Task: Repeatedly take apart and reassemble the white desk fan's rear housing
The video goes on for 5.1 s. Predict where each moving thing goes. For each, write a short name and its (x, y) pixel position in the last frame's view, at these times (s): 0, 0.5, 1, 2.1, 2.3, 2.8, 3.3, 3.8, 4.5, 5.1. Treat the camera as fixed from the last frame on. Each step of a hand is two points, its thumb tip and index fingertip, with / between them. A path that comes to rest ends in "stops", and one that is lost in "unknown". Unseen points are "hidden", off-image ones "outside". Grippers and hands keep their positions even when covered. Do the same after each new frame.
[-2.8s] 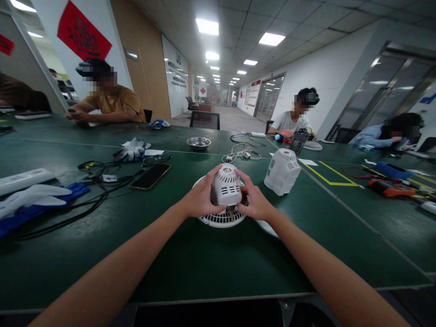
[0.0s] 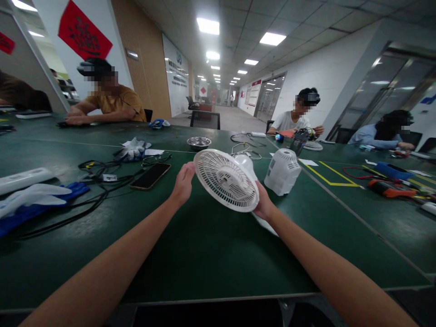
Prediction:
round white fan grille with motor: (226, 181) (227, 187) (227, 185) (216, 180) stops
white vented motor cover: (244, 165) (247, 177) (256, 172) (260, 182) (260, 182) (260, 182) (260, 182) (277, 183) (282, 183) (282, 183)
white vented motor cover: (285, 166) (285, 166) (285, 166) (283, 164) (281, 162) (301, 145) (277, 153) (291, 158) (295, 154) (259, 171)
white vented motor cover: (279, 183) (279, 183) (279, 183) (277, 180) (276, 176) (282, 160) (269, 171) (286, 172) (290, 167) (290, 167)
left hand: (197, 165)/(202, 166) (209, 176)/(209, 178) (207, 176)/(207, 179) (200, 175)/(198, 177) stops
right hand: (248, 179)/(242, 175) (246, 178)/(239, 183) (253, 176)/(264, 166) (275, 175)/(292, 167) (271, 179)/(287, 172) (278, 165)/(301, 161) (265, 172)/(282, 165) (283, 171)/(298, 165) (287, 165)/(307, 157) (254, 180)/(265, 167)

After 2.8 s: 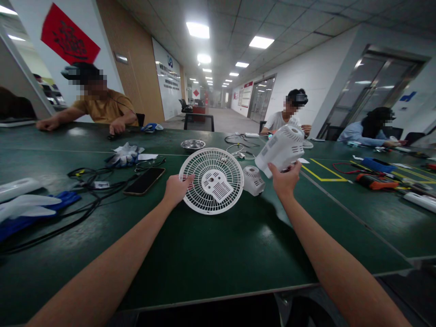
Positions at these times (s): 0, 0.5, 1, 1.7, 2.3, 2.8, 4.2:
white vented motor cover: (253, 180) (253, 180) (269, 180) (273, 180) stops
white vented motor cover: (289, 144) (267, 152) (281, 156) (284, 152) (251, 170) (245, 178) (242, 174)
white vented motor cover: (271, 158) (259, 169) (275, 169) (276, 164) stops
right hand: (270, 163)/(291, 158) (258, 170)/(274, 163) (275, 169)/(289, 163) (278, 163)/(297, 154) (247, 179)/(257, 166) (242, 188)/(251, 180) (238, 189)/(243, 171)

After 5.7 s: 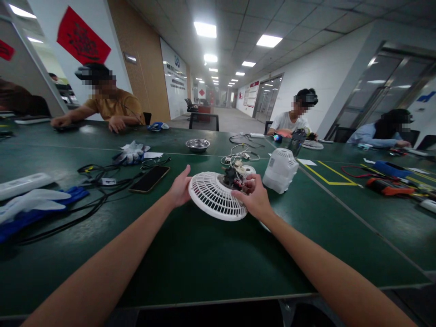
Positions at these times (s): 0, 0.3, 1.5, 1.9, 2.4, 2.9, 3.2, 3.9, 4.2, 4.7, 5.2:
round white fan grille with motor: (217, 195) (216, 199) (218, 202) (217, 203) (216, 208) (216, 211) (217, 211) (214, 215) stops
white vented motor cover: (248, 174) (248, 174) (251, 174) (245, 171) (228, 177) (224, 183) stops
left hand: (193, 168)/(206, 179) (204, 181)/(207, 183) (216, 197)/(214, 180) (218, 201)/(214, 181) (218, 203)/(214, 182) (218, 202)/(214, 182) (218, 202)/(216, 181) (218, 200)/(215, 185) stops

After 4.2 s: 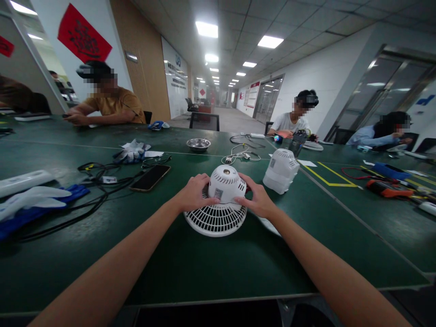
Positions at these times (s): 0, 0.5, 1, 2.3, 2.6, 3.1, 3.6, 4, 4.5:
left hand: (219, 200)/(216, 185) (219, 200)/(216, 185) (220, 199)/(217, 185) (220, 199)/(218, 185) (219, 198)/(218, 185) (219, 196)/(218, 187) (218, 201)/(217, 187) (216, 196)/(217, 180) (225, 211)/(224, 169)
right hand: (235, 198)/(236, 173) (235, 197)/(235, 173) (235, 197)/(236, 173) (232, 199)/(236, 173) (233, 199)/(236, 173) (230, 201)/(236, 173) (231, 201)/(235, 172) (234, 200)/(237, 171) (236, 208)/(237, 172)

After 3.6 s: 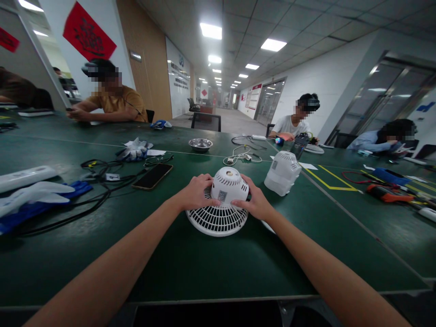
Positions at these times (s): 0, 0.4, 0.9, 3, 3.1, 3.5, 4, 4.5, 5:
round white fan grille with motor: (217, 215) (219, 213) (226, 215) (226, 187) (225, 186) (221, 191) (225, 192) (222, 190) (221, 190)
white vented motor cover: (230, 187) (231, 186) (232, 189) (246, 171) (244, 169) (242, 181) (254, 178) (261, 180) (264, 184)
left hand: (221, 202)/(219, 187) (218, 196)/(220, 181) (228, 212)/(227, 170) (194, 166)/(203, 168) (201, 168)/(205, 168) (208, 174)/(206, 177) (209, 176)/(207, 181) stops
right hand: (233, 202)/(238, 174) (237, 201)/(240, 172) (239, 208)/(240, 173) (245, 186)/(252, 171) (247, 183)/(245, 177) (244, 186)/(234, 189) (250, 181)/(256, 171) (259, 189)/(265, 173) (286, 174)/(307, 164)

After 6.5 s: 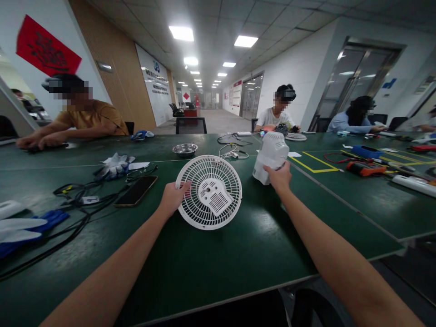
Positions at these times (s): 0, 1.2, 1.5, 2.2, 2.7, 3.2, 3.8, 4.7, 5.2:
round white fan grille with motor: (209, 192) (209, 193) (209, 193) (209, 193) (209, 192) (210, 193) (206, 190) (211, 188) (208, 203)
white vented motor cover: (275, 148) (277, 153) (276, 152) (274, 152) (273, 143) (239, 172) (235, 173) stops
left hand: (191, 183)/(191, 187) (191, 183)/(191, 187) (191, 183)/(191, 187) (191, 183)/(191, 186) (192, 182)/(191, 186) (191, 183)/(191, 187) (189, 182)/(188, 188) (174, 173)/(188, 189) (191, 183)/(194, 188)
right hand: (264, 167)/(279, 161) (275, 161)/(289, 154) (272, 162)/(291, 153) (271, 162)/(286, 152) (267, 162)/(287, 148) (239, 181)/(246, 171) (232, 180)/(230, 186) (230, 182)/(233, 169) (229, 192)/(229, 174)

